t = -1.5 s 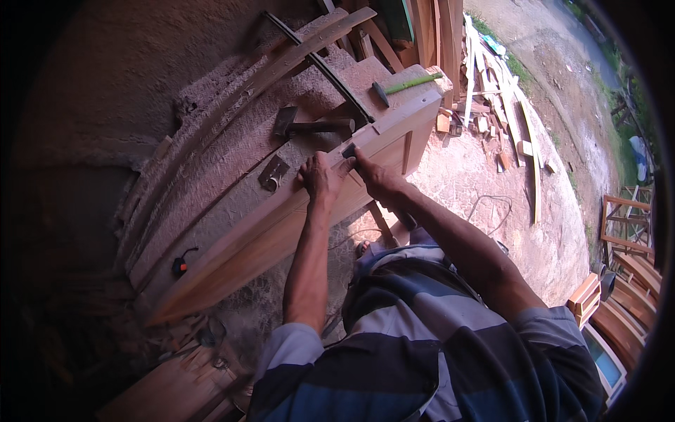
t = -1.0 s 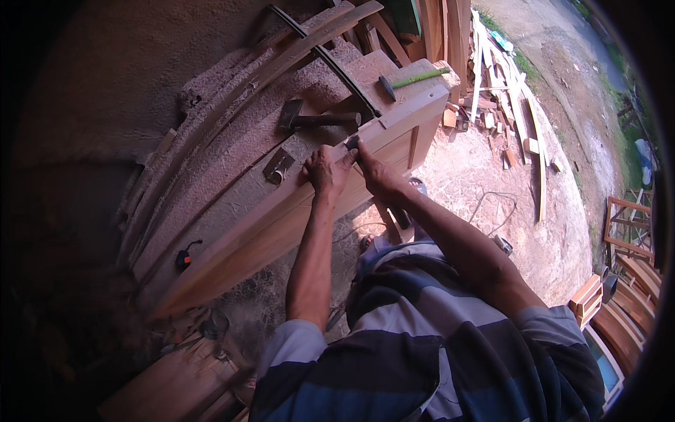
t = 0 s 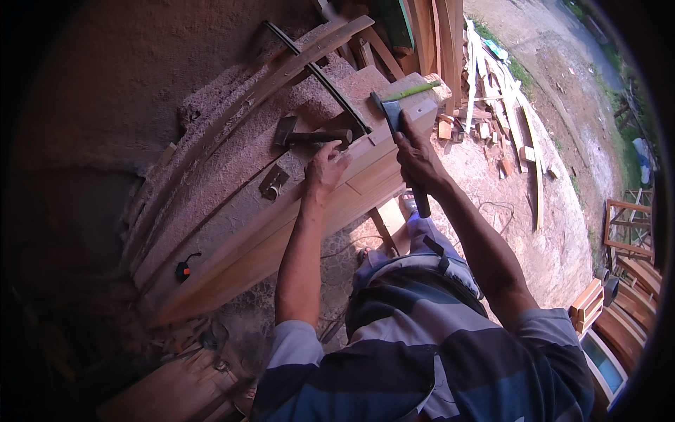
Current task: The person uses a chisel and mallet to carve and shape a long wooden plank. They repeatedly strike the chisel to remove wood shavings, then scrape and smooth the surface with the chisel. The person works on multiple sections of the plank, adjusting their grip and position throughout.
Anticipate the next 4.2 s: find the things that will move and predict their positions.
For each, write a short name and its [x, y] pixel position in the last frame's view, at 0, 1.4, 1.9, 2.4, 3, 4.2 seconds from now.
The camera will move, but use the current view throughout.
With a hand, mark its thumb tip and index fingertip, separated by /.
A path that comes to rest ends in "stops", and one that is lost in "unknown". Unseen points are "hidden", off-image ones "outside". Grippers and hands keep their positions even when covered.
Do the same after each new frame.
wide chisel with blue handle: [408, 158] [375, 199] [410, 154] [391, 191] [380, 128] [294, 166]
metal door hinge: [274, 181] [274, 181] [274, 181] [274, 181] [273, 183] [272, 196]
left hand: [348, 157]/[341, 152] [355, 174]/[328, 168] [336, 160]/[333, 155] [352, 161]/[333, 158] [270, 195]/[264, 195] [273, 197]/[268, 193]
right hand: [396, 135]/[401, 114] [360, 182]/[359, 154] [395, 134]/[407, 110] [376, 180]/[380, 150] [362, 129]/[342, 108] [274, 176]/[270, 166]

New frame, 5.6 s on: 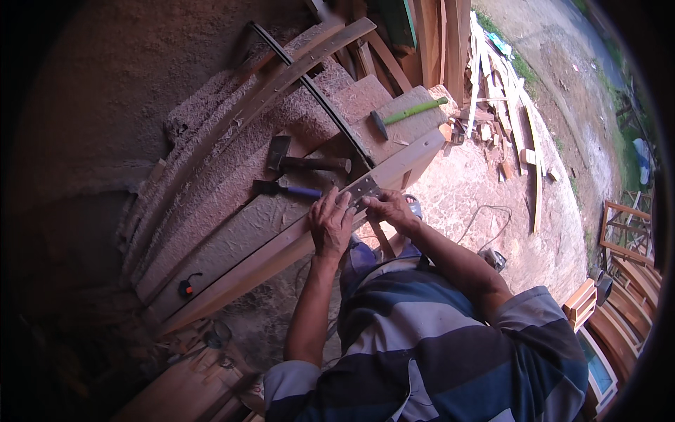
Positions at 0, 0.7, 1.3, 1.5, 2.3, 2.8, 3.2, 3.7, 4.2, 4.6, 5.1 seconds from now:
wide chisel with blue handle: [288, 190] [288, 190] [288, 190] [288, 190] [288, 190] [288, 190] [288, 190] [288, 190] [288, 190] [290, 186] [292, 166]
hatchet with wooden handle: [306, 161] [306, 161] [306, 161] [306, 161] [306, 161] [306, 161] [306, 161] [306, 161] [301, 155] [296, 162] [291, 141]
metal door hinge: [361, 192] [351, 198] [349, 196] [350, 195] [349, 196] [300, 232] [270, 290] [249, 232] [250, 238] stops
left hand: [352, 213]/[347, 193] [352, 211]/[340, 192] [347, 211]/[337, 197] [347, 210]/[340, 196] [345, 210]/[335, 197] [321, 247]/[301, 243] [282, 274]/[279, 270] [302, 308]/[299, 305] [324, 314]/[322, 312] [324, 312]/[320, 310] [299, 346]/[297, 344]
right hand: [366, 197]/[365, 206] [377, 201]/[369, 190] [372, 199]/[362, 182] [372, 198]/[363, 180] [372, 194]/[362, 181] [337, 218]/[322, 211] [301, 270]/[279, 267] [268, 227]/[253, 218] [303, 163]/[301, 146] [299, 167]/[301, 149] [302, 139]/[298, 133]

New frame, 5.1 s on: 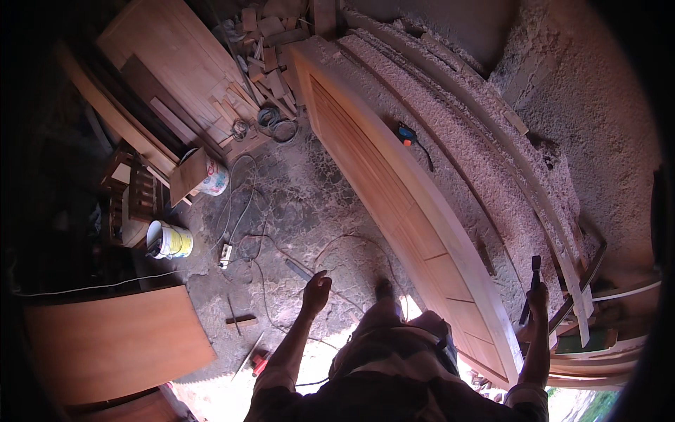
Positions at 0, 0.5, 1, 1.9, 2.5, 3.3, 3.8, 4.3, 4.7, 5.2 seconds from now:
wide chisel with blue handle: [528, 300] [424, 155] [262, 81] [252, 42] [246, 62] [246, 69] stops
hatchet with wooden handle: [537, 290] [440, 152] [354, 90] [342, 131] [327, 145] [321, 141] [322, 141] [322, 141] [322, 141] [282, 70]
left hand: [331, 279]/[326, 271] [425, 220]/[440, 195] [278, 86]/[269, 76] [263, 41]/[261, 41] [259, 60]/[257, 67] [257, 65]/[252, 74] [257, 66]/[254, 75] [259, 66]/[255, 74] [262, 66]/[258, 73] [264, 68]/[260, 75]
right hand: [531, 292]/[535, 288] [445, 172]/[446, 171] [352, 107]/[366, 106] [333, 147]/[350, 150] [317, 160]/[333, 160] [312, 154]/[330, 158] [313, 156]/[330, 158] [314, 156]/[330, 159] [313, 155]/[330, 158] [289, 92]/[300, 83]

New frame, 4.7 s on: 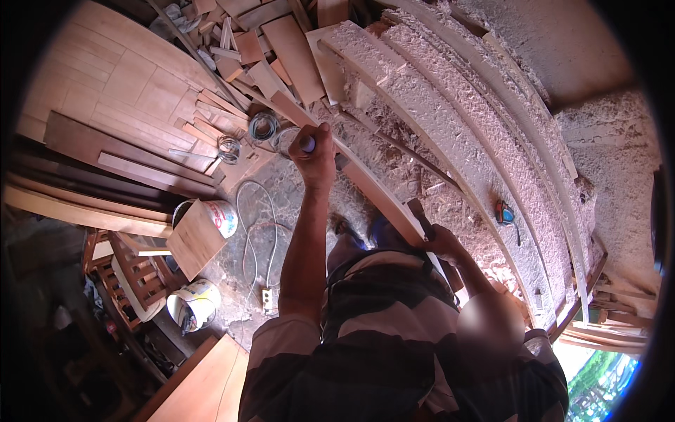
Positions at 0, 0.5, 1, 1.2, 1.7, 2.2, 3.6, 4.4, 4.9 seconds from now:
wide chisel with blue handle: [317, 151] [316, 148] hidden hidden hidden [313, 147] [286, 107] [293, 109] [292, 115]
hatchet with wooden handle: [431, 237] [425, 185] [350, 126] [342, 140] [357, 119] [412, 162] [444, 209] [414, 167] [291, 58]
left hand: [327, 125]/[324, 142] [328, 127]/[325, 142] [339, 133]/[333, 129] [345, 140]/[335, 129] [346, 136]/[342, 132] [334, 137]/[332, 151] [288, 76]/[291, 98] [294, 84]/[296, 101] [305, 94]/[301, 96]
right hand: [416, 247]/[426, 238] [411, 200]/[420, 178] [367, 151]/[354, 105] [372, 157]/[353, 122] [377, 150]/[358, 118] [416, 176]/[415, 157] [432, 216]/[439, 197] [408, 181]/[410, 159] [319, 80]/[301, 46]

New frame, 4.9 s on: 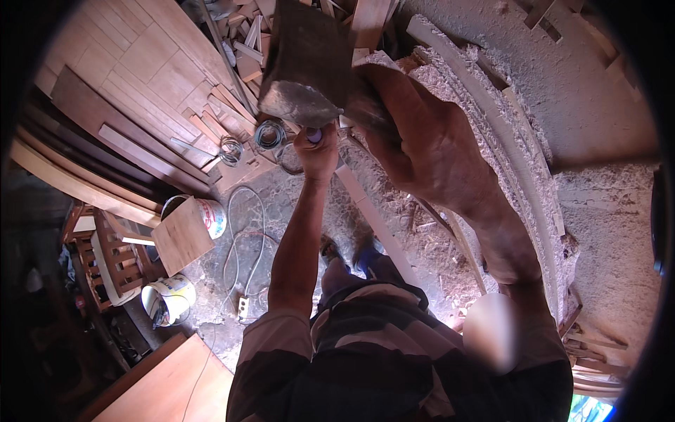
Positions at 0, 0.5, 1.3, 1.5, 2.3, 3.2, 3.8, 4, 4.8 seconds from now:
wide chisel with blue handle: [317, 141] [320, 144] [307, 150] [302, 152] [329, 160] [326, 160] [331, 158] [329, 160] hidden
hatchet with wooden handle: [353, 100] [335, 89] [366, 150] [416, 186] [436, 251] [434, 253] [429, 216] [422, 193] [400, 145]
left hand: [335, 124]/[330, 124] [336, 132]/[328, 125] [311, 136]/[311, 137] [304, 128]/[302, 131] [335, 134]/[333, 154] [324, 132]/[324, 156] [330, 131]/[331, 153] [331, 132]/[329, 149] [342, 145]/[325, 136]
right hand: [374, 131]/[369, 92] [357, 130]/[350, 89] [371, 162]/[361, 143] [413, 198]/[415, 175] [427, 261]/[433, 245] [425, 259]/[432, 246] [424, 228]/[427, 206] [423, 209]/[424, 184] [390, 158]/[381, 134]

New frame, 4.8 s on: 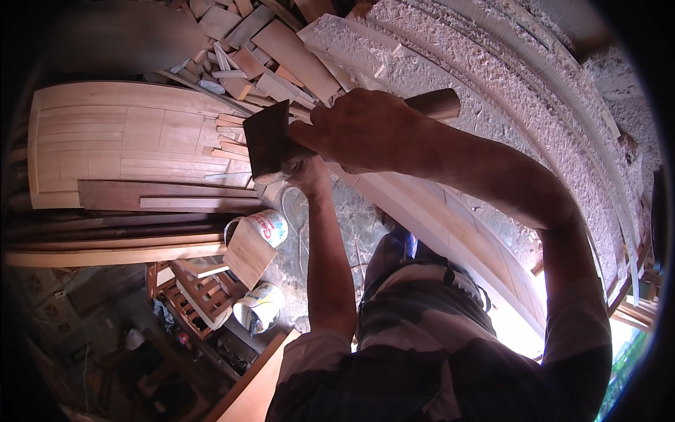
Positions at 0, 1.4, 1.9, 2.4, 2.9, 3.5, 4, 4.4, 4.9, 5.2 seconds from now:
hatchet with wooden handle: [332, 127] [361, 135] [325, 142] [329, 141] [347, 142] [362, 147] [332, 147] [351, 153] [367, 157] [346, 155]
left hand: [310, 138]/[294, 136] [305, 143]/[299, 144] [307, 139]/[294, 135] [317, 139]/[295, 135] [311, 139]/[291, 133] [312, 146]/[306, 144] [318, 144]/[302, 139] [318, 148]/[301, 140] [317, 152]/[294, 150] [325, 149]/[299, 143]
right hand: [331, 144]/[300, 130] [381, 151]/[355, 119] [342, 147]/[312, 124] [343, 161]/[312, 142] [357, 155]/[326, 137] [377, 155]/[353, 129] [337, 163]/[319, 148] [365, 163]/[342, 147] [375, 165]/[359, 141] [362, 165]/[334, 146]

